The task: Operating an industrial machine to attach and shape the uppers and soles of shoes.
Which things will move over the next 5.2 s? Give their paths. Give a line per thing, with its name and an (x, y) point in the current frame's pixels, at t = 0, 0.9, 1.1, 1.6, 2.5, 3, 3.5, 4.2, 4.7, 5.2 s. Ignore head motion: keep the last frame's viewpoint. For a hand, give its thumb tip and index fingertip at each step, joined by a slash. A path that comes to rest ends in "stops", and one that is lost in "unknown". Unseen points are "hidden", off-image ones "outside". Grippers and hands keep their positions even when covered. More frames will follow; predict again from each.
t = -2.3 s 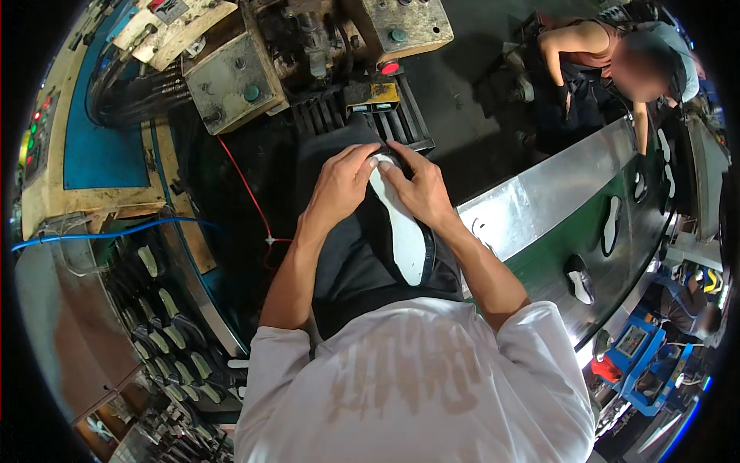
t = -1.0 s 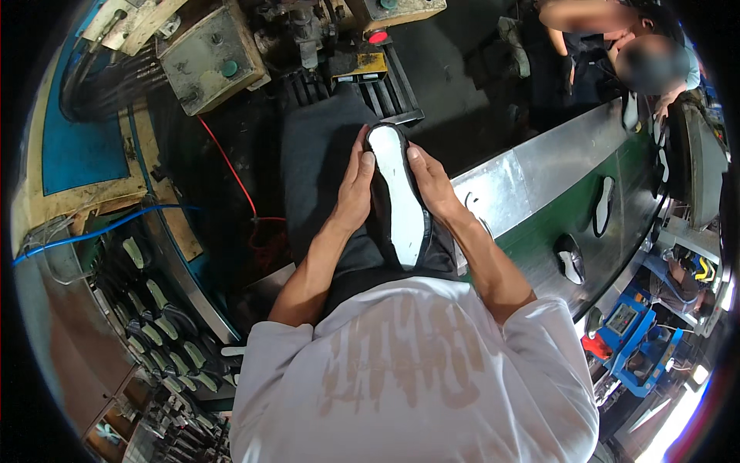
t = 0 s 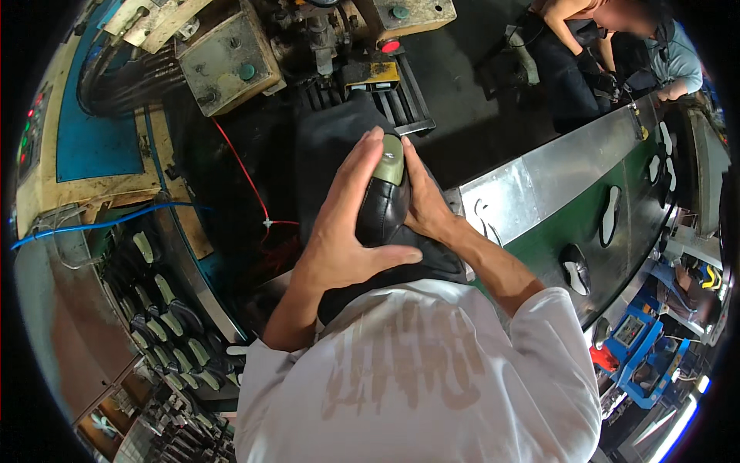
black leather shoe with white insole: (385, 194) (373, 147) (374, 145) (371, 147) outside outside outside hidden hidden hidden
black leather shoe with white insole: hidden outside outside outside outside (261, 146) (315, 184) (304, 116) (305, 111) (322, 159)
left hand: (411, 246)/(377, 137) (360, 122)/(343, 78) (354, 115)/(350, 103) (356, 118)/(335, 96) outside (221, 147)/(278, 127) (284, 176)/(326, 170) (262, 115)/(327, 110) (258, 103)/(330, 94) (298, 148)/(324, 139)
right hand: (385, 202)/(402, 140) (383, 180)/(396, 120) (389, 211)/(385, 159) (389, 212)/(368, 179) (378, 35)/outside outside (293, 7)/outside outside outside (298, 110)/(301, 75)

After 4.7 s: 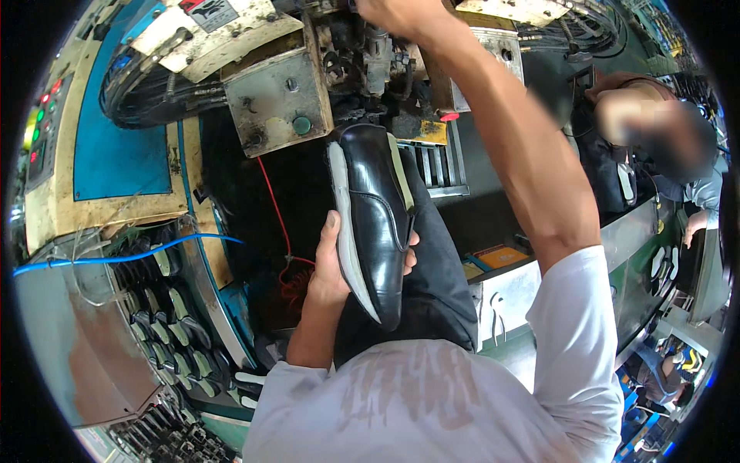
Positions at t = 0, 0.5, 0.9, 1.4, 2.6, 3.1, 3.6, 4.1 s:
black leather shoe with white insole: (370, 226) (378, 273) (313, 311) (311, 440) hidden hidden hidden hidden
black leather shoe with white insole: (564, 361) (564, 361) (564, 361) (564, 361) (564, 361) (546, 371) (538, 342) (426, 314)
left hand: (324, 210)/(397, 211) (357, 259)/(379, 244) (308, 328)/(286, 300) (302, 443)/(297, 449) (446, 300)/(460, 280) (497, 315)/(509, 304) (525, 286)/(543, 264) (425, 334)/(423, 268)
right hand: (349, 31)/outside (368, 236)/(371, 181) (321, 275)/(315, 250) (372, 210)/(366, 210) (527, 384)/(550, 374) (513, 365)/(530, 371) (492, 330)/(514, 305) (415, 286)/(452, 240)

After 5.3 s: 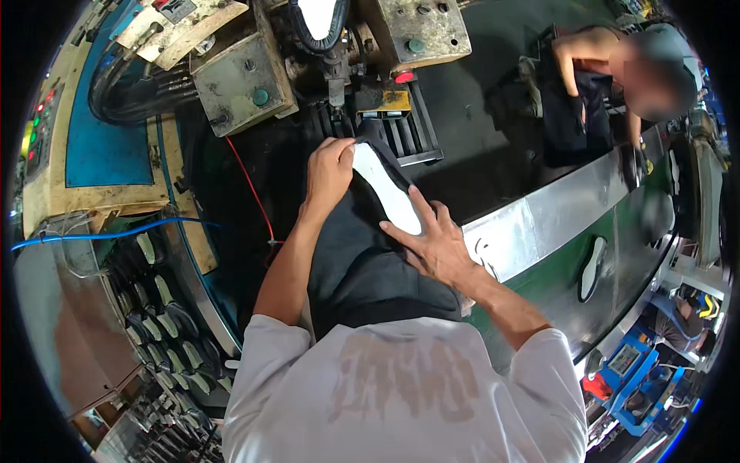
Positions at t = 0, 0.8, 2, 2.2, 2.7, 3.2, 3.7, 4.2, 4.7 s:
black leather shoe with white insole: (318, 16) (318, 16) (290, 194) (309, 172) (314, 134) (316, 146) (304, 215) (275, 419) (351, 429)
black leather shoe with white insole: (385, 189) (435, 149) outside outside hidden hidden hidden hidden hidden
left hand: (350, 146)/(348, 137) (296, 46)/(303, 45) (265, 203)/(268, 175) (282, 188)/(281, 155) (305, 153)/(283, 121) (319, 178)/(280, 134) (316, 257)/(257, 221) (282, 421)/(270, 437) (351, 424)/(343, 444)
right hand: (414, 251)/(384, 225) (440, 218)/(433, 178) (311, 28)/outside (305, 2)/outside outside (326, 86)/(311, 95) (279, 193)/(292, 151) (319, 176)/(314, 178) (332, 167)/(324, 171)

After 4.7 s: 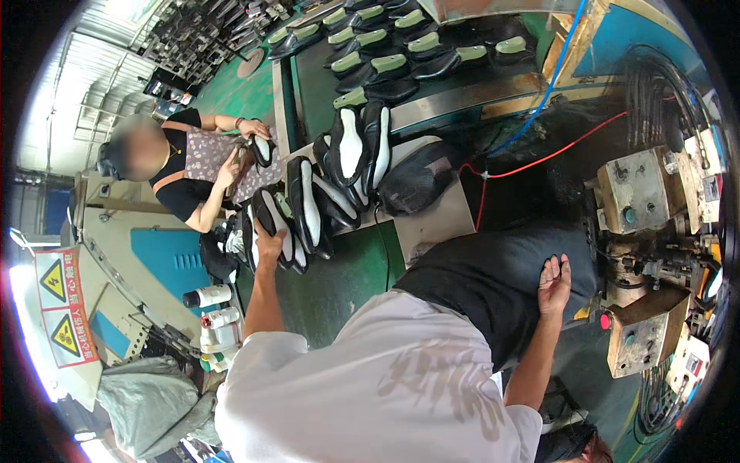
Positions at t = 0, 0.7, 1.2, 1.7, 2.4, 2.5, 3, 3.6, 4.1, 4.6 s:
black leather shoe with white insole: outside outside (413, 447) (418, 434) (562, 385) (569, 379) (594, 374) (575, 276) (584, 270) (583, 288)
left hand: (283, 230)/(253, 215) (568, 288)/(582, 294) (539, 320)/(547, 328) (508, 391)/(511, 399) (605, 332)/(609, 335) (607, 320)/(613, 325) (569, 344)/(597, 342) (572, 247)/(574, 238) (576, 234)/(575, 235) (575, 243)/(575, 243)
right hand: (568, 264)/(563, 254) (507, 390)/(511, 390) (388, 434)/(378, 451) (419, 418)/(402, 421) (535, 339)/(558, 352) (536, 330)/(564, 345) (525, 324)/(560, 352) (514, 311)/(544, 283) (515, 310)/(537, 281) (515, 314)/(539, 291)

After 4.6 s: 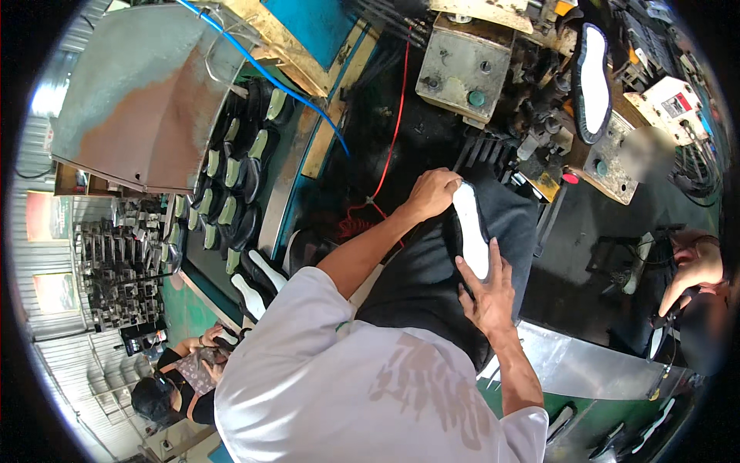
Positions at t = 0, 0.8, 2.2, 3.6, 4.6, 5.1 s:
black leather shoe with white insole: (592, 83) (580, 82) (492, 190) (240, 352) hidden hidden
black leather shoe with white insole: (471, 231) (634, 130) hidden hidden hidden hidden
left hand: (455, 182)/(458, 180) (572, 68)/(572, 63) (479, 178)/(486, 181) (237, 353)/(224, 353) (239, 313)/(222, 308) (508, 287)/(524, 282)
right hand: (466, 291)/(457, 261) (593, 189)/(611, 145) (565, 53)/(574, 38) (483, 200)/(477, 196) (486, 217)/(481, 211) (554, 357)/(556, 350)

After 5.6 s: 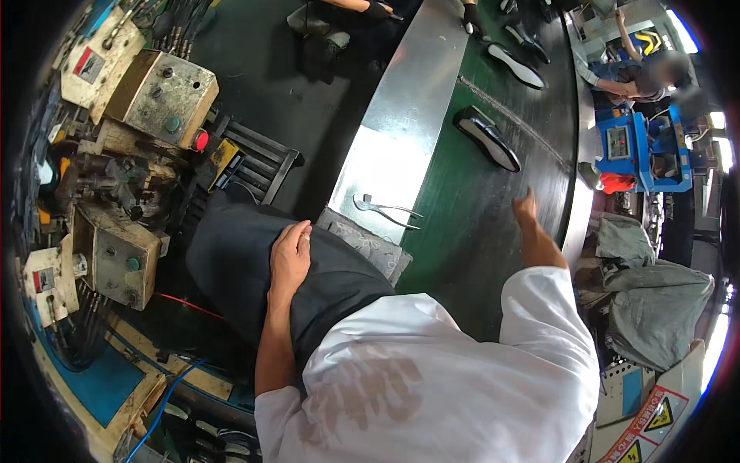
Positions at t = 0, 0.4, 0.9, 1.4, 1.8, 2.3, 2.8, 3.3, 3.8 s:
black leather shoe with white insole: hidden hidden (106, 179) (106, 179) (106, 179) (106, 179) (107, 204) (150, 306) (153, 283)
black leather shoe with white insole: (488, 139) (489, 141) (358, 187) (194, 286) (185, 289) (130, 277) (53, 201) (69, 200) (77, 194)
left hand: (311, 235)/(312, 223) (312, 231)/(313, 220) (315, 163)/(309, 137) (197, 242)/(197, 239) (201, 246)/(206, 244) (164, 236)/(172, 233) (85, 219)/(94, 201) (125, 339)/(136, 289) (126, 316)/(137, 275)
right hand: (525, 204)/(536, 186) (478, 157)/(494, 131) (382, 195)/(396, 177) (286, 281)/(247, 252) (292, 281)/(261, 276) (276, 263)/(247, 249) (123, 202)/(96, 186) (110, 207)/(88, 191) (105, 220)/(79, 205)

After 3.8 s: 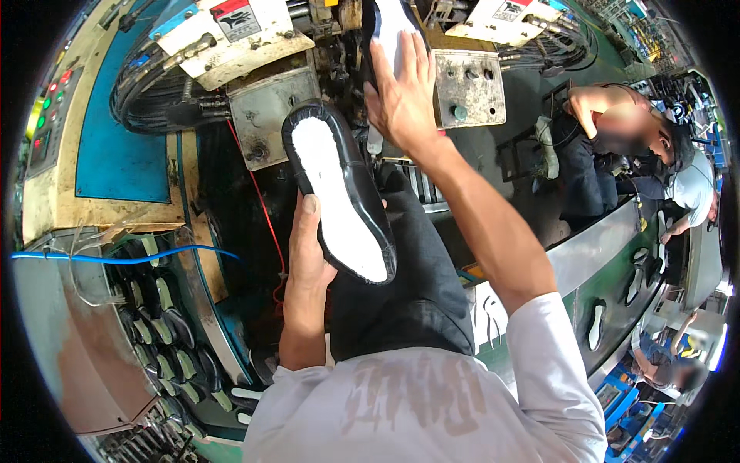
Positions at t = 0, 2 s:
black leather shoe with white insole: (339, 193) (356, 220)
left hand: (302, 196)/(344, 173) (354, 248)/(340, 201)
right hand: (370, 87)/(375, 40) (375, 279)/(384, 218)

